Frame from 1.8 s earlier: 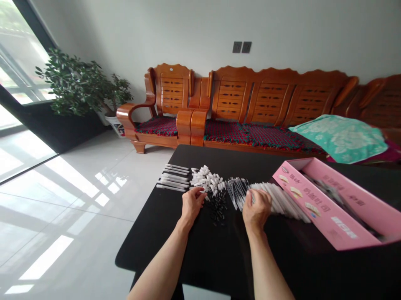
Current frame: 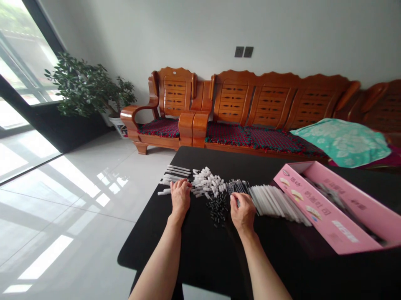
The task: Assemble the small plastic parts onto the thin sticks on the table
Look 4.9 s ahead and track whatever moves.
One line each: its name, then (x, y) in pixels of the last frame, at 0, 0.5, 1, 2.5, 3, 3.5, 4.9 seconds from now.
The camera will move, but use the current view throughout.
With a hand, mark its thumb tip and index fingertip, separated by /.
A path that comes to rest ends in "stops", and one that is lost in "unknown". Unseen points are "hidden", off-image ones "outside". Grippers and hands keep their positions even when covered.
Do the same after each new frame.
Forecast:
grey-white plastic pen: (182, 190) (204, 191) (202, 190) (202, 191) (202, 191) (202, 191) (187, 186)
left hand: (190, 187)/(192, 187) (214, 195)/(216, 193) (201, 185)/(203, 186) (201, 185)/(202, 188) (201, 185)/(202, 188) (201, 185)/(202, 188) (186, 181)/(187, 181)
right hand: (234, 196)/(231, 195) (222, 197)/(216, 198) (220, 198)/(215, 196) (218, 199)/(216, 200) (217, 200)/(217, 200) (217, 199)/(214, 200) (250, 196)/(247, 198)

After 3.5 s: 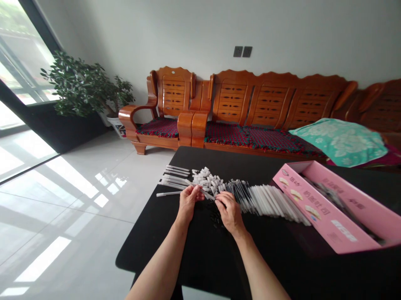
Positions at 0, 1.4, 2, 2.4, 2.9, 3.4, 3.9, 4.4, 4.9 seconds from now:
grey-white plastic pen: (202, 192) (187, 187) (208, 193) (208, 195) stops
left hand: (200, 186)/(202, 189) (185, 181)/(187, 182) (207, 192)/(209, 189) (204, 188)/(207, 188) stops
right hand: (217, 200)/(214, 201) (250, 197)/(247, 199) (216, 200)/(212, 194) (213, 201)/(210, 205) (214, 201)/(212, 210) stops

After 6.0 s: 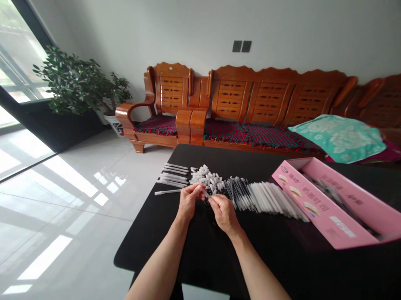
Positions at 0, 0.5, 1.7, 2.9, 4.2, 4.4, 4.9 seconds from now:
grey-white plastic pen: (208, 196) (234, 186) hidden hidden hidden hidden hidden
grey-white plastic pen: (170, 192) (170, 192) (170, 192) (202, 190) stops
left hand: (200, 184)/(202, 186) (202, 186)/(205, 187) (194, 187)/(196, 184) (211, 194)/(215, 195) (202, 185)/(203, 188) stops
right hand: (211, 199)/(210, 207) (235, 191)/(234, 185) (245, 192)/(242, 189) (218, 197)/(213, 195) (215, 199)/(214, 199) stops

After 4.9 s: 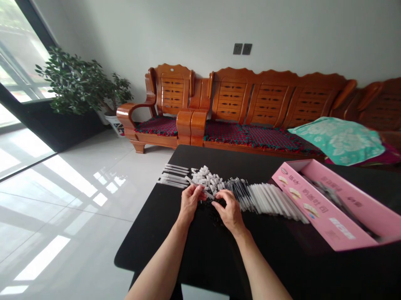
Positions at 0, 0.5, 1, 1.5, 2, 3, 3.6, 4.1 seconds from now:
grey-white plastic pen: (200, 189) (201, 189) (201, 189) (200, 189) (191, 186) (191, 186) (207, 194) (207, 195)
left hand: (203, 186)/(204, 189) (203, 186)/(204, 189) (203, 186)/(204, 189) (202, 185)/(204, 189) (195, 183)/(196, 186) (195, 184)/(197, 184) (200, 185)/(204, 182) (201, 186)/(205, 187)
right hand: (215, 199)/(216, 199) (216, 199)/(213, 200) (214, 200)/(214, 200) (215, 200)/(213, 199) (218, 202)/(218, 204) (256, 197)/(253, 201) (215, 201)/(211, 200) (212, 200)/(208, 208)

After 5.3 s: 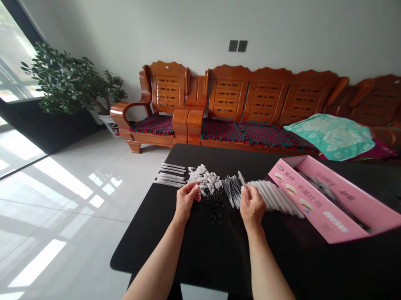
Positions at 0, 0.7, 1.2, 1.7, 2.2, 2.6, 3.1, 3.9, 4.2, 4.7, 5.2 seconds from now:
grey-white plastic pen: (243, 182) (262, 194) hidden hidden hidden hidden hidden hidden hidden hidden hidden
grey-white plastic pen: (169, 183) (169, 183) (169, 183) (169, 188) (177, 190) (197, 189) stops
left hand: (200, 186)/(200, 184) (196, 185)/(194, 185) (174, 186)/(178, 181) (180, 191)/(181, 189) (191, 187)/(193, 188) (211, 194)/(215, 194) (202, 184)/(204, 187) stops
right hand: (245, 188)/(245, 186) (260, 191)/(259, 187) (244, 191)/(242, 189) (243, 191)/(240, 189) (232, 192)/(229, 190) (216, 195)/(211, 197) (216, 195)/(212, 193) (214, 196)/(209, 198) stops

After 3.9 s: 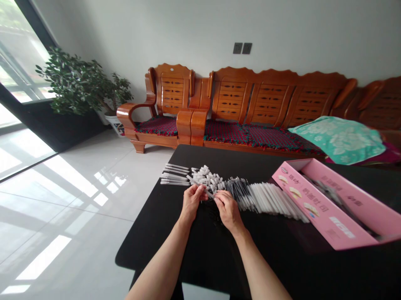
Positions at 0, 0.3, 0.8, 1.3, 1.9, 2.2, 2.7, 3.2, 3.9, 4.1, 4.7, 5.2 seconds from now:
grey-white plastic pen: (201, 188) (201, 188) (201, 188) (201, 188) (200, 188) (200, 188) (200, 188) (193, 185) (193, 185) (193, 185) (190, 184) (207, 190)
left hand: (205, 186)/(206, 189) (206, 186)/(206, 189) (205, 186)/(206, 190) (205, 186)/(206, 190) (204, 185)/(205, 189) (204, 185)/(205, 189) (205, 185)/(205, 189) (198, 183)/(199, 186) (199, 184)/(200, 187) (195, 182)/(197, 185) (195, 183)/(198, 184) (201, 186)/(204, 181)
right hand: (217, 197)/(212, 199) (215, 199)/(213, 201) (216, 198)/(212, 201) (216, 199)/(213, 201) (214, 199)/(213, 199) (215, 199)/(213, 198) (215, 199)/(214, 201) (218, 199)/(216, 200) (214, 199)/(212, 199) (217, 198)/(215, 201) (250, 194)/(248, 194) (216, 199)/(212, 200)

